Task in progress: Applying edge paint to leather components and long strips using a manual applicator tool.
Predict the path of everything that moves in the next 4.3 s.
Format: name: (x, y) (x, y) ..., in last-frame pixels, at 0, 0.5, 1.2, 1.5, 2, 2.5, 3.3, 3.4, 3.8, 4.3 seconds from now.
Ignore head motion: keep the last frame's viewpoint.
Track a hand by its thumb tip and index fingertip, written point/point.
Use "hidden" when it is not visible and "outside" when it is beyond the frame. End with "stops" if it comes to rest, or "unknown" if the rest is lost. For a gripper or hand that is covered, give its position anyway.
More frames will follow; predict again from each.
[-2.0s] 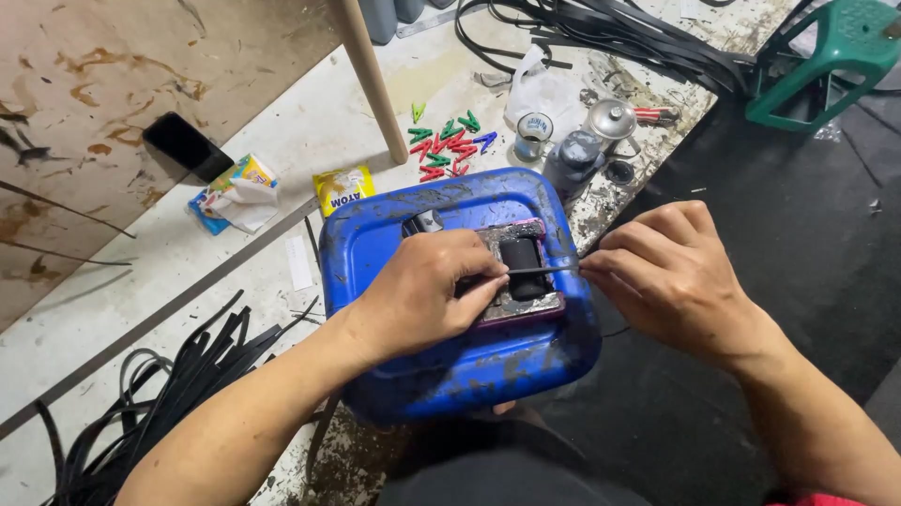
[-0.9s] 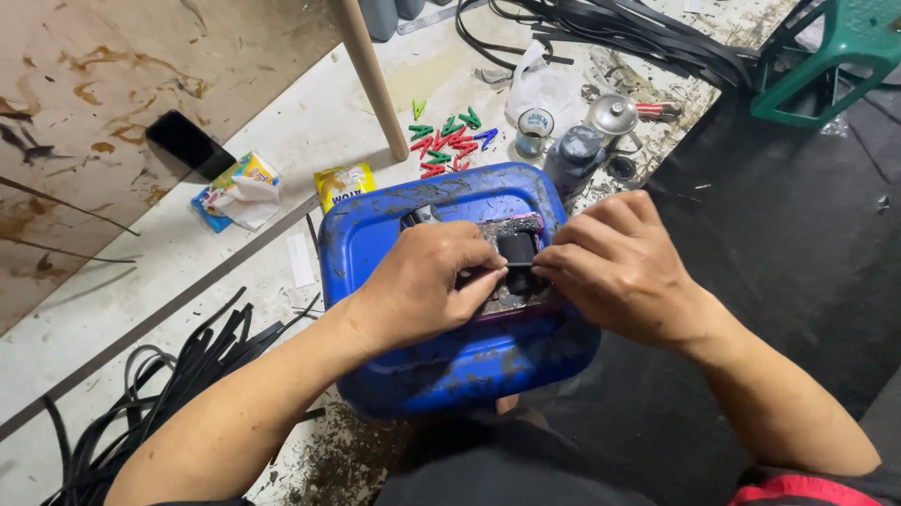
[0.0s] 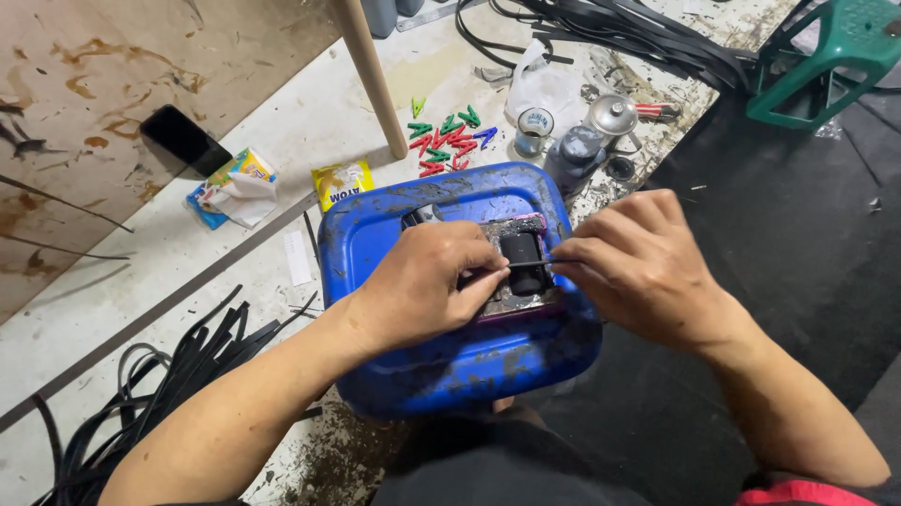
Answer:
long black leather strip: (532, 263) (523, 265) (546, 259) (530, 265) (537, 264) (549, 265) (589, 261) (592, 261) (603, 260) (606, 258)
left hand: (504, 273)/(501, 274) (505, 273)/(502, 274) (506, 272)/(501, 275) (510, 273)/(504, 275) (510, 277)/(504, 280) (508, 279)/(493, 287) (524, 270)/(525, 273) (529, 270)/(528, 271) (534, 266)/(533, 272) (552, 271)/(562, 270)
right hand: (551, 259)/(560, 256) (537, 262)/(543, 260) (577, 254)/(590, 256) (542, 259)/(553, 260) (560, 256)/(567, 260) (568, 257)/(584, 263) (613, 251)/(625, 259) (620, 251)/(631, 259) (637, 251)/(651, 258) (629, 248)/(674, 267)

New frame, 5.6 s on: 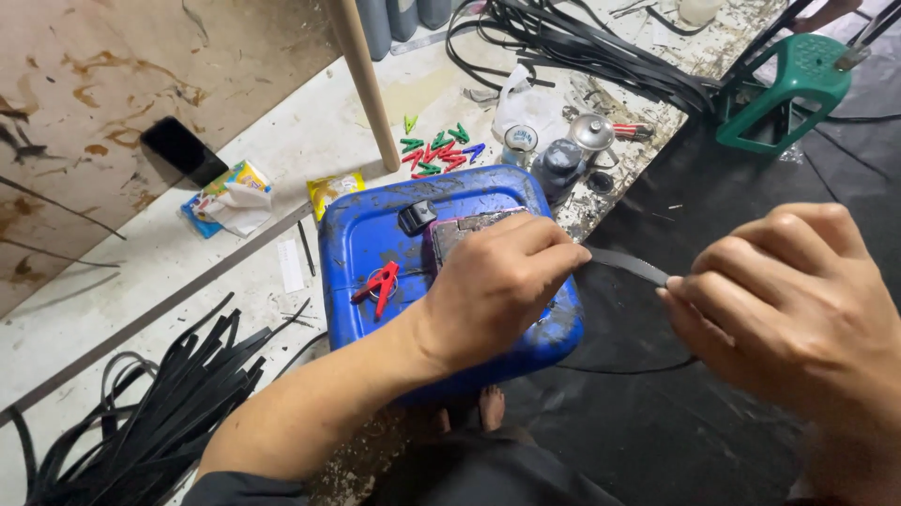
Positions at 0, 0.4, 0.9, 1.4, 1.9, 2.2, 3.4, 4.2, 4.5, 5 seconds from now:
long black leather strip: (631, 263) (603, 355) outside outside outside outside outside outside outside outside
left hand: (568, 255)/(574, 263) (586, 388)/(569, 378) outside outside outside outside outside outside outside outside
right hand: (659, 278)/(704, 304) (644, 400)/(656, 400) outside outside outside outside outside outside outside outside

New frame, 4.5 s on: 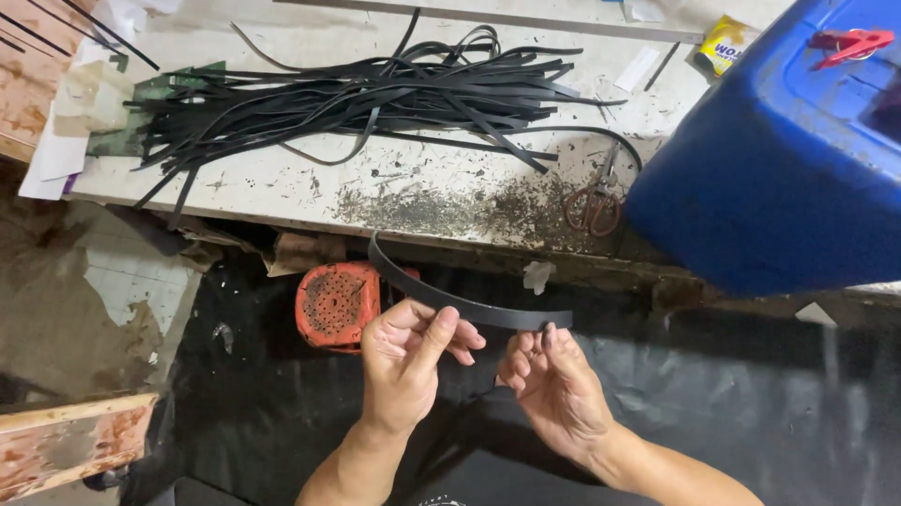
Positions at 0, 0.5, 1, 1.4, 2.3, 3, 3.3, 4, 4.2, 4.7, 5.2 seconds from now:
long black leather strip: (490, 315) (502, 323) (498, 333) (493, 330) (503, 337) (505, 348) (508, 352) (505, 348) (509, 353) (503, 352) (497, 358)
left hand: (453, 312)/(460, 333) (487, 333)/(488, 347) (479, 340)/(479, 355) (457, 335)/(459, 350) (451, 338)/(454, 355) (473, 352)/(473, 364) (477, 356)/(477, 366) (442, 350)/(447, 369) (457, 355)/(456, 376) (439, 356)/(446, 371) (433, 368)/(439, 377)
right hand: (548, 329)/(544, 350) (535, 338)/(525, 331) (525, 350)/(519, 339) (545, 345)/(539, 335) (568, 351)/(562, 337) (555, 358)/(548, 357) (548, 366)/(547, 357) (580, 359)/(572, 356) (560, 366)/(559, 368) (563, 366)/(553, 372) (563, 367)/(551, 366)

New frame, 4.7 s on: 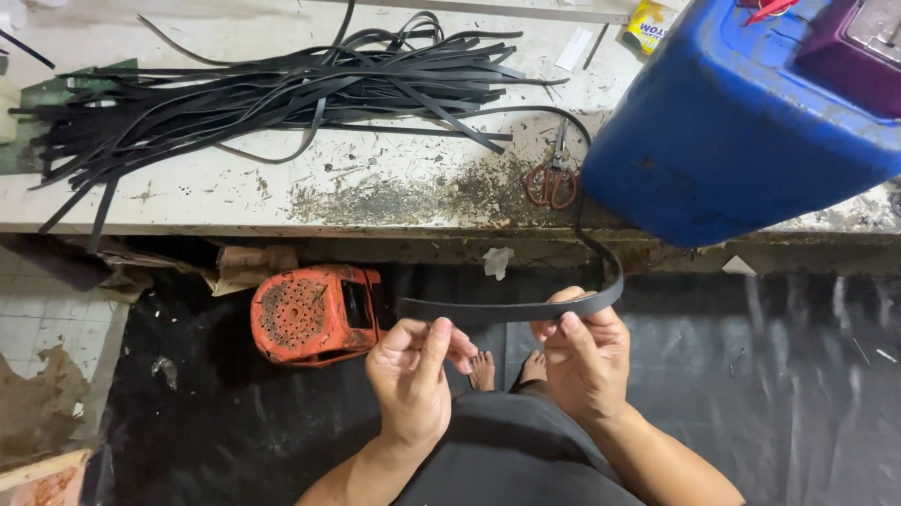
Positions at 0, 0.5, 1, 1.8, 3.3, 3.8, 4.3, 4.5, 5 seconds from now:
long black leather strip: (507, 312) (501, 319) (517, 328) (549, 340) (415, 455) (345, 496) outside outside outside
left hand: (443, 325)/(451, 340) (438, 338)/(445, 347) (399, 358)/(411, 374) (425, 389)/(437, 407) (404, 504)/(413, 493) outside outside outside outside
right hand: (566, 316)/(557, 323) (566, 318)/(554, 319) (635, 306)/(628, 316) (604, 310)/(623, 325) (475, 433)/(507, 440) (386, 487)/(405, 483) outside outside outside

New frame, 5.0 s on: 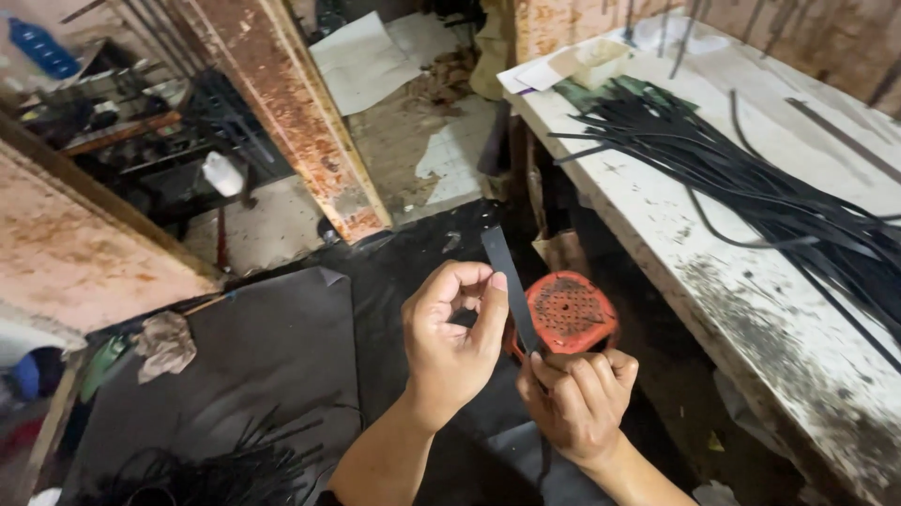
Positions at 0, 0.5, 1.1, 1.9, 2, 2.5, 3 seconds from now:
long black leather strip: (522, 320) (453, 259) (344, 196) (121, 159) (95, 171) outside outside
left hand: (496, 276)/(496, 290) (417, 205)/(420, 223) (299, 149)/(307, 165) (53, 119)/(64, 133) (9, 131)/(20, 142) outside unknown
right hand: (528, 354)/(539, 369) (474, 298)/(482, 298) (377, 214)/(378, 210) (135, 123)/(133, 120) (99, 121)/(93, 113) outside unknown

